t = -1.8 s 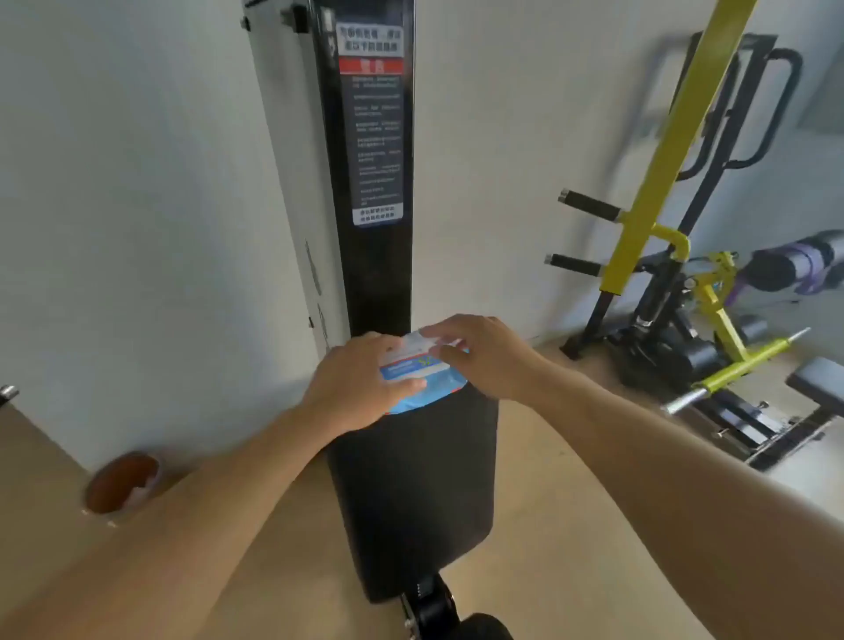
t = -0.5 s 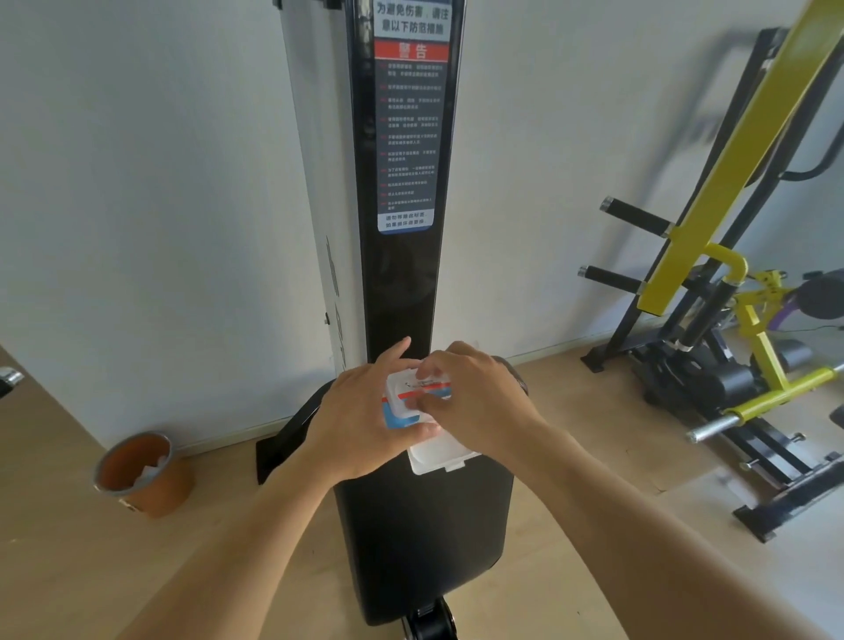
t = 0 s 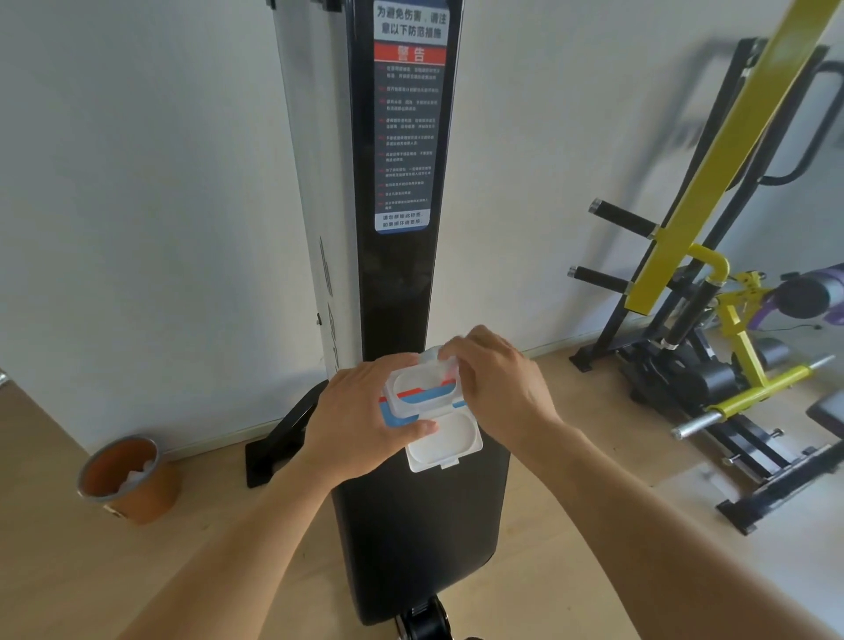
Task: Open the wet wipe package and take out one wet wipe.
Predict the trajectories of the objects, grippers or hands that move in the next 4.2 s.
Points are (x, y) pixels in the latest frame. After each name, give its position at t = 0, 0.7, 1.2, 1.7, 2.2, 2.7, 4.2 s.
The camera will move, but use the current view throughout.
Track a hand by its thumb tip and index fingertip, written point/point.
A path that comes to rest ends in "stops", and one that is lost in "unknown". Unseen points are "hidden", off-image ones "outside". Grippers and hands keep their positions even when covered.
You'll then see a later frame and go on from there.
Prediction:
white wet wipe: hidden hidden hidden hidden hidden (431, 376) (543, 420)
left hand: (434, 413)/(416, 363) (434, 419)/(414, 372) (434, 421)/(416, 373) (435, 423)/(425, 375) (434, 421)/(423, 382) (434, 421)/(420, 377) (435, 419)/(409, 367)
right hand: (455, 363)/(440, 348) (434, 392)/(420, 359) (436, 392)/(423, 367) (436, 365)/(427, 371) (425, 392)/(418, 373) (438, 338)/(433, 342) (535, 339)/(501, 353)

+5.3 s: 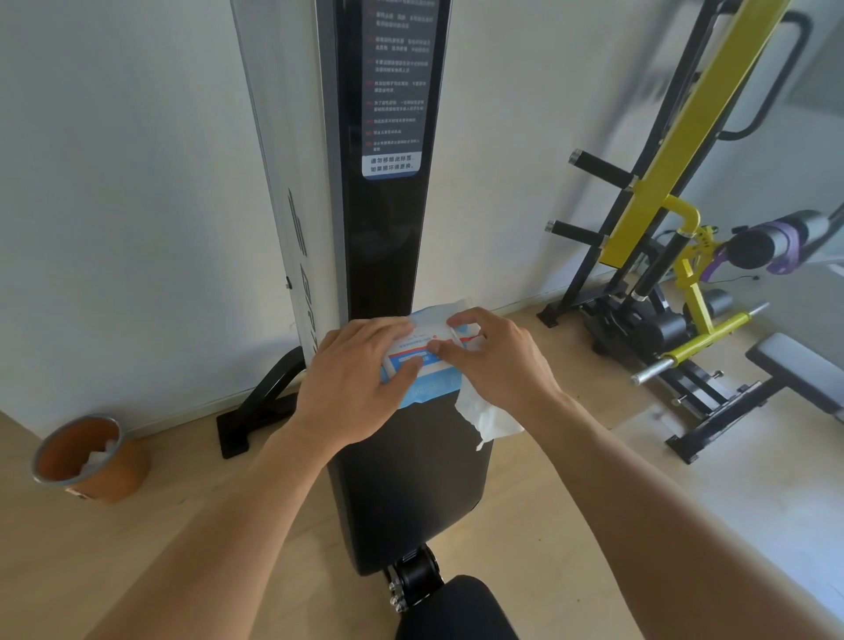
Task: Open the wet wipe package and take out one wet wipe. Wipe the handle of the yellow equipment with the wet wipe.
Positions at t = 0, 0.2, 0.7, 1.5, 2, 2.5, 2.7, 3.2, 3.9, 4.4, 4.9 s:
blue wet wipe package: (422, 356) (424, 354) (438, 350) (431, 342) (433, 338) (423, 343) (423, 343) (423, 343) hidden hidden hidden
white wet wipe: (485, 414) (475, 418) (502, 416) (495, 402) (513, 406) (615, 490) (689, 561) outside outside (772, 388) (703, 304)
left hand: (421, 359)/(405, 331) (421, 357)/(405, 333) (441, 356)/(419, 308) (441, 341)/(415, 300) (437, 322)/(408, 277) (652, 512)/(614, 480) (722, 569)/(679, 547) outside outside (782, 379)/(757, 380) (668, 295)/(663, 295)
right hand: (431, 332)/(446, 319) (435, 344)/(433, 324) (458, 328)/(464, 306) (459, 311)/(463, 300) (497, 315)/(484, 317) (639, 463)/(627, 420) (744, 534)/(722, 521) outside outside (791, 375)/(764, 375) (731, 285)/(722, 289)

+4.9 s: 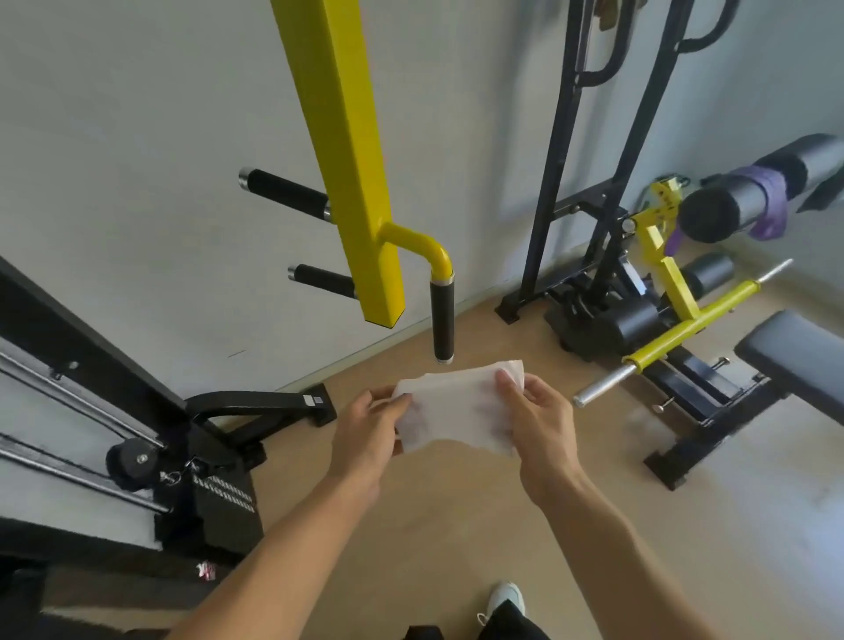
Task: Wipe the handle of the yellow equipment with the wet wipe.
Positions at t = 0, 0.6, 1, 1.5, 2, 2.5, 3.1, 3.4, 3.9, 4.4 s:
white wet wipe: (458, 406) (472, 361) (472, 290) (437, 306) (430, 314) (447, 318) (436, 291) (435, 311) (427, 322) (433, 295)
left hand: (406, 393)/(405, 391) (485, 390)/(484, 378) (434, 359)/(426, 340) (429, 320)/(431, 326) (412, 313)/(408, 327) (424, 316)/(419, 323) (414, 331)/(408, 316) (418, 341)/(414, 289) (432, 365)/(416, 339) (437, 325)/(441, 275)
right hand: (499, 371)/(488, 378) (467, 354)/(454, 367) (482, 288)/(461, 297) (447, 309)/(447, 293) (442, 316)/(452, 307) (474, 309)/(469, 301) (423, 289)/(442, 265) (410, 310)/(431, 280) (438, 318)/(446, 284) (434, 298)/(442, 278)

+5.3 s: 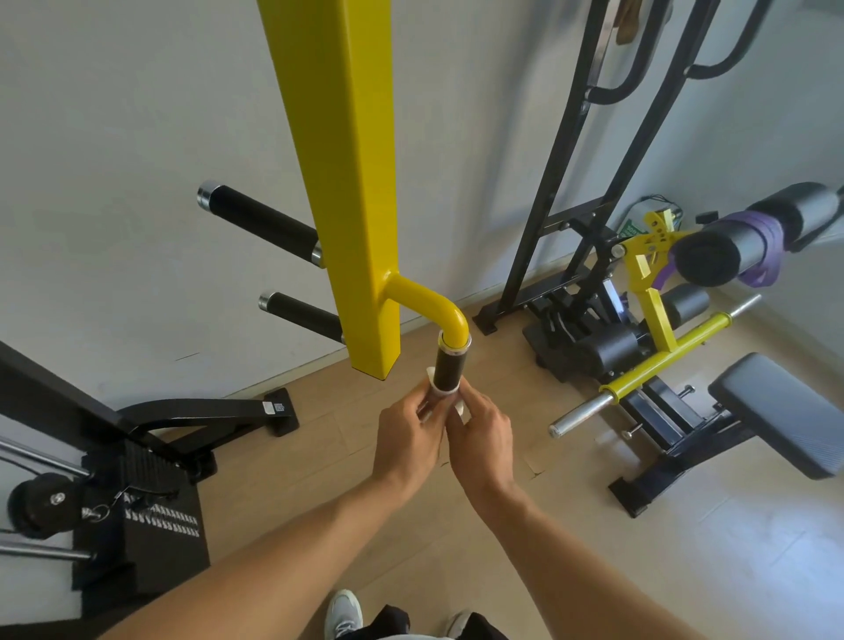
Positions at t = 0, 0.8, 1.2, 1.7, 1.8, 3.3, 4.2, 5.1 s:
white wet wipe: (443, 395) (446, 383) (444, 401) (457, 430) (468, 401) (450, 393) (446, 374) (439, 381)
left hand: (454, 394)/(453, 383) (470, 379)/(459, 365) (453, 405)/(456, 389) (491, 426)/(458, 392) (491, 419)/(472, 388) (436, 342)/(448, 319) (414, 326)/(466, 266) (412, 331)/(466, 262)
right hand: (442, 405)/(440, 368) (450, 395)/(457, 355) (439, 395)/(444, 361) (466, 409)/(464, 409) (479, 387)/(481, 389) (423, 387)/(436, 394) (429, 360)/(437, 356) (451, 375)/(451, 347)

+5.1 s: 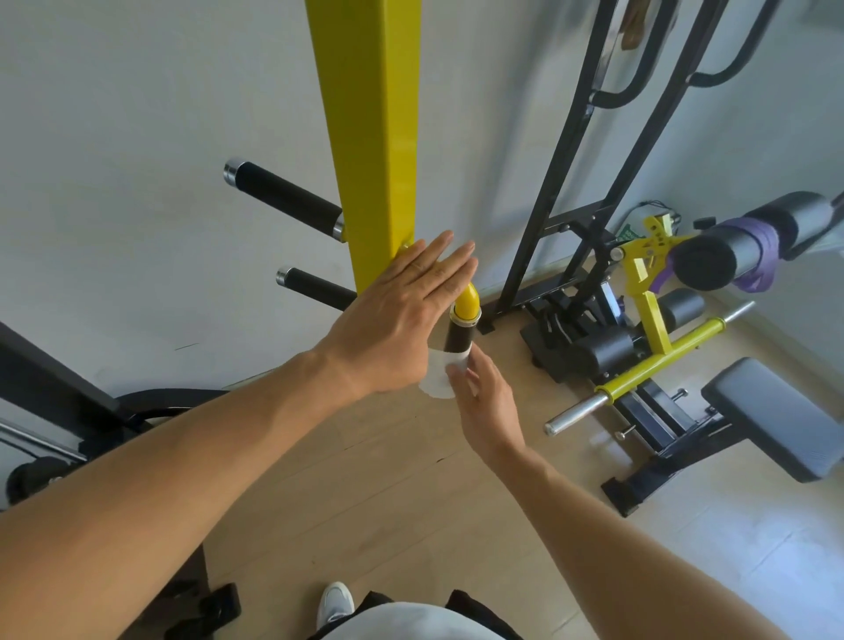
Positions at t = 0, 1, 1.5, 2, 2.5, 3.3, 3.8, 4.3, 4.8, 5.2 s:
white wet wipe: (443, 371) (465, 336) (462, 336) (449, 366) (453, 392) (279, 382) (269, 383) (280, 325) (299, 315) (290, 305)
left hand: (420, 319)/(475, 253) (431, 325)/(473, 251) (428, 329)/(468, 251) (424, 332)/(462, 253) (432, 344)/(468, 267) (232, 343)/(269, 358) (249, 341)/(258, 354) (316, 287)/(324, 291) (319, 273)/(332, 271) (261, 285)/(273, 286)
right hand: (454, 366)/(455, 338) (445, 336)/(457, 337) (443, 339)/(451, 340) (431, 368)/(441, 367) (431, 389)/(437, 386) (273, 359)/(270, 362) (296, 383)/(296, 353) (279, 347)/(266, 336) (304, 341)/(302, 304) (290, 307)/(311, 302)

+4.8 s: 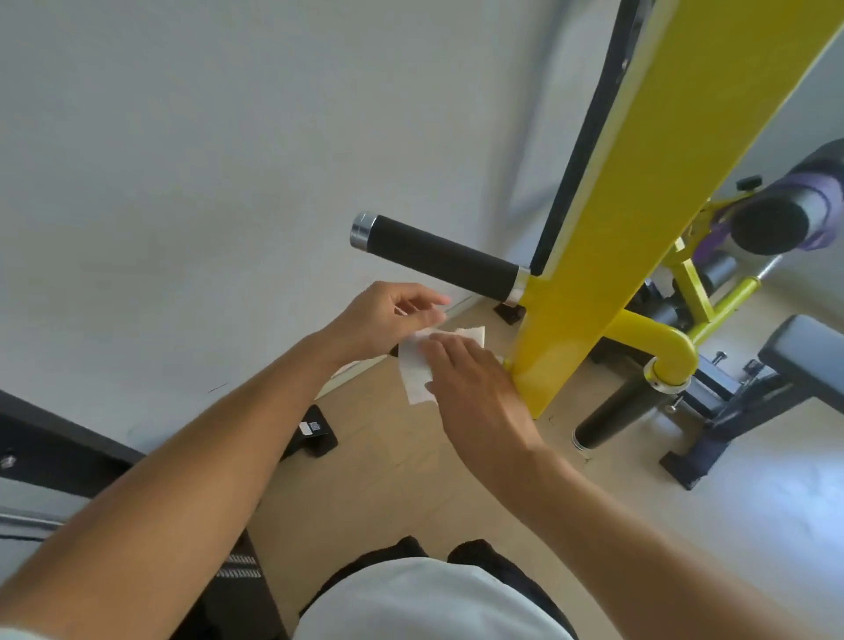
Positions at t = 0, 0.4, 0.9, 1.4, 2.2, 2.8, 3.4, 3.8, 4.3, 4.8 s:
white wet wipe: (425, 362) (404, 350) (446, 355) (446, 328) (469, 336) (478, 343) (450, 334) (433, 329) (416, 315) (419, 319)
left hand: (438, 309)/(447, 303) (374, 333)/(383, 332) (397, 332)/(406, 316) (416, 314)/(427, 305) (410, 314)/(417, 314) (411, 318)/(421, 312) (408, 310)/(418, 313) (410, 313)/(420, 312) (403, 310)/(418, 307) (405, 313)/(424, 316)
right hand: (435, 391)/(425, 348) (407, 353)/(427, 342) (466, 366)/(482, 342) (459, 342)/(470, 324) (490, 354)/(498, 328) (504, 362)/(503, 329) (436, 365)/(470, 308) (447, 338)/(459, 326) (429, 331)/(439, 314) (421, 335)/(435, 320)

